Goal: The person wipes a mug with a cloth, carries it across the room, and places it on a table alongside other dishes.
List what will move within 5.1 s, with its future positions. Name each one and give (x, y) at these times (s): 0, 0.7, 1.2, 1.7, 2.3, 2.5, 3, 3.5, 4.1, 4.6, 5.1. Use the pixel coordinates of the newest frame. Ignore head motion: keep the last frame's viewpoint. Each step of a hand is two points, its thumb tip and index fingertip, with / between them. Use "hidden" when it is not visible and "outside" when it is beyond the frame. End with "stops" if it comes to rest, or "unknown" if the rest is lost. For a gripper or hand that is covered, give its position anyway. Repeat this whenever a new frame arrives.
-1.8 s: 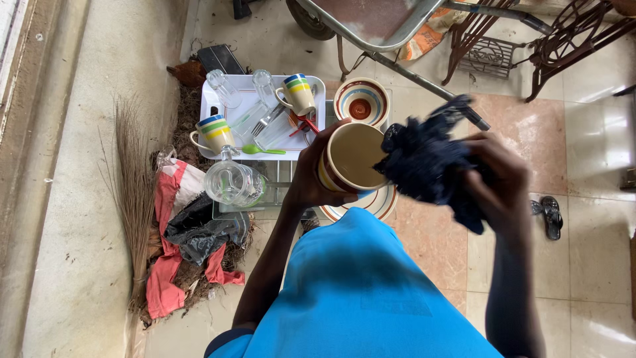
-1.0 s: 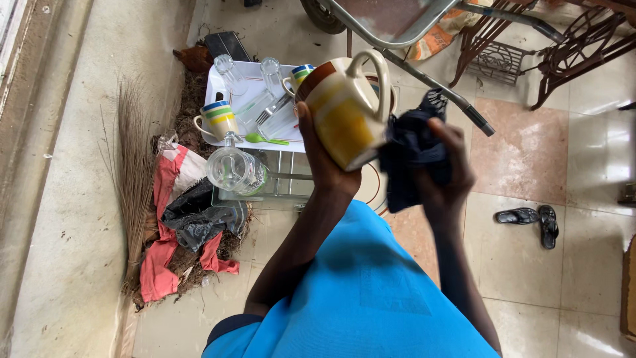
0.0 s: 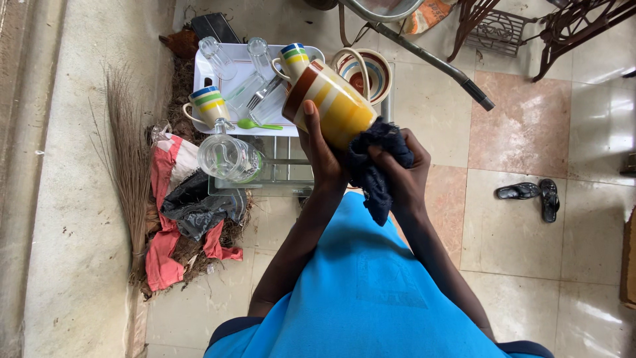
brown and yellow striped mug: (328, 106) (359, 143) (351, 137) (420, 188) outside outside outside outside outside outside outside
dark navy cloth: (379, 161) (422, 140) (361, 171) (361, 171) (361, 171) (361, 171) (361, 171) hidden hidden hidden hidden
left hand: (304, 111)/(309, 95) (364, 169)/(335, 111) (346, 164)/(339, 105) (396, 176)/(416, 145) outside/(514, 335) outside outside outside outside outside outside
right hand: (372, 153)/(377, 149) (381, 163)/(390, 138) (379, 147)/(387, 123) (428, 231)/(434, 192) outside outside outside outside outside outside outside

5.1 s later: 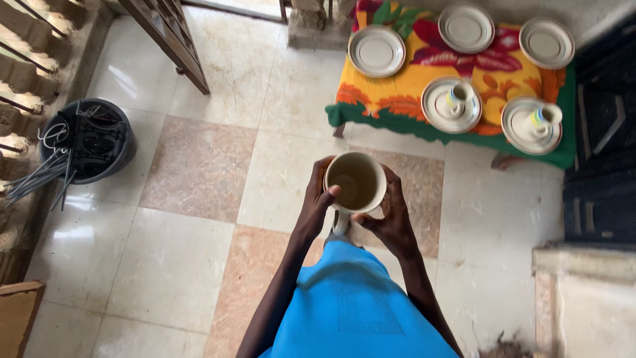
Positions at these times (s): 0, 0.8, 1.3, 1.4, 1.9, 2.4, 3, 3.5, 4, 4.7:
brown and yellow striped mug: (355, 184) (372, 86) (369, 9) (367, 1) outside (378, 18) (384, 48) (379, 54) (379, 54) (380, 42)
left hand: (339, 186)/(337, 159) (356, 85)/(361, 76) (349, 10)/(352, 4) (345, 7)/(347, 4) (354, 13)/(355, 6) (369, 15)/(364, 7) (375, 47)/(362, 53) (373, 52)/(361, 57) (373, 55)/(361, 59) (368, 50)/(357, 63)
right hand: (354, 218)/(377, 165) (364, 122)/(387, 66) (353, 41)/(389, 2) (351, 28)/outside (356, 11)/outside (386, 33)/(386, 35) (391, 61)/(394, 54) (384, 67)/(387, 58) (384, 63)/(387, 57) (385, 45)/(398, 46)

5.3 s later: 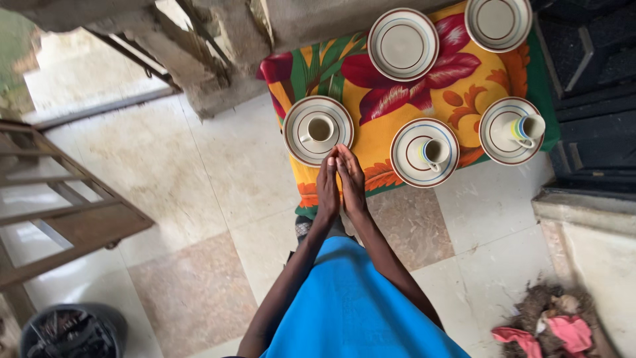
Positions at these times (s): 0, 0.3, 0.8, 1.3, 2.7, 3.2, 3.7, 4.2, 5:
left hand: (329, 161)/(336, 149) (335, 183)/(347, 161) (369, 239)/(389, 213) outside/(479, 321) outside outside outside outside outside
right hand: (339, 160)/(341, 145) (348, 185)/(351, 161) (382, 250)/(397, 221) outside/(483, 328) outside outside outside outside outside

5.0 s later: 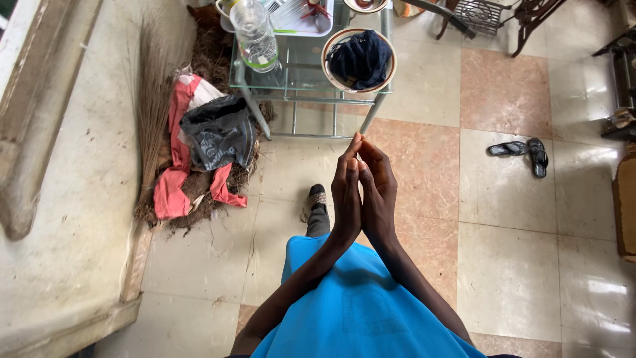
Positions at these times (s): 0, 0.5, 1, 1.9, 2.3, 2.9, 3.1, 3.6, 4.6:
dark navy cloth: (359, 60) (359, 60) (359, 60) (363, 60) (355, 60) (364, 33) (358, 30) (341, 33) (322, 10)
left hand: (352, 165)/(357, 139) (366, 58)/(374, 48) (362, 12)/(370, 6) (362, 36)/(340, 41) (371, 45)/(343, 48) (356, 39)/(357, 36) (352, 34)/(358, 34) (340, 39)/(326, 28) outside
right hand: (362, 164)/(362, 141) (376, 61)/(377, 49) (371, 16)/(374, 5) (366, 62)/(394, 54) (350, 58)/(361, 57) (364, 27)/(377, 7) (357, 24)/outside (339, 18)/(339, 14) outside

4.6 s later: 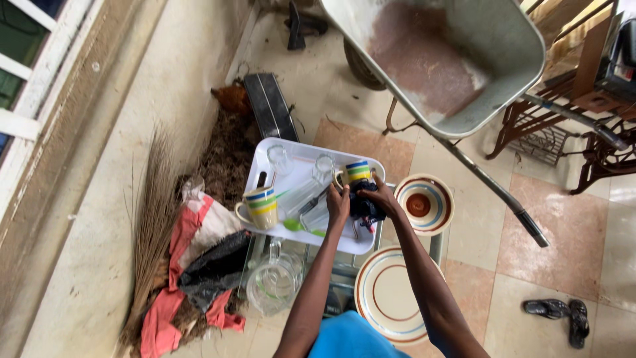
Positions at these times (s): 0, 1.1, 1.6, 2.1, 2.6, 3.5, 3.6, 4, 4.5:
dark navy cloth: (366, 201) (397, 298) outside outside outside outside outside outside outside
blue, green and yellow striped mug: (358, 176) (400, 246) (441, 322) (467, 354) outside (475, 353) outside (459, 356) (456, 341)
left hand: (352, 172)/(334, 167) (388, 241)/(382, 225) (424, 343)/(423, 284) outside/(455, 329) outside (426, 344)/(460, 333) (430, 346)/(473, 348) (410, 318)/(466, 341) (442, 327)/(470, 323)
right hand: (355, 191)/(373, 168) (402, 284)/(412, 258) outside/(459, 321) outside outside outside outside outside outside

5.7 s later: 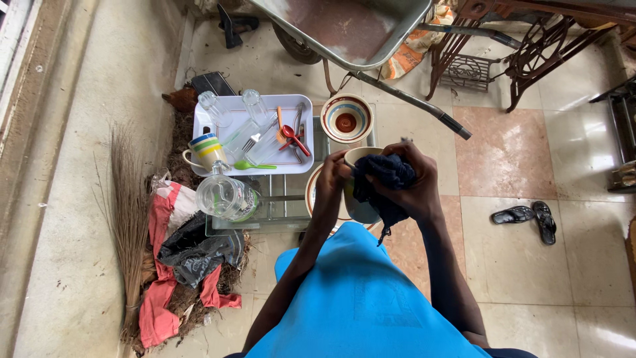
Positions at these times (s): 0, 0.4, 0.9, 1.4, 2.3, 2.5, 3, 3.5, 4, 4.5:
dark navy cloth: (384, 184) (364, 177) (376, 191) (385, 163) (378, 178) (395, 192) (423, 233) (415, 201) (402, 196) (401, 194)
blue, green and yellow striped mug: (362, 184) (346, 177) (349, 176) (344, 174) (337, 174) (340, 179) (348, 197) (338, 194) (345, 175) (346, 171)
left hand: (345, 169)/(350, 155) (336, 154)/(346, 156) (331, 160)/(348, 151) (331, 159)/(340, 144) (308, 158)/(332, 146) (314, 171)/(332, 146) (325, 204)/(361, 163) (292, 171)/(327, 158) (298, 147)/(349, 136) (303, 164)/(331, 142)
right hand: (372, 180)/(385, 155) (355, 176)/(375, 148) (362, 188)/(377, 161) (372, 157)/(386, 125) (366, 169)/(379, 139) (383, 183)/(382, 155) (398, 208)/(389, 201) (415, 177)/(419, 160) (383, 194)/(404, 164) (395, 175)/(402, 160)

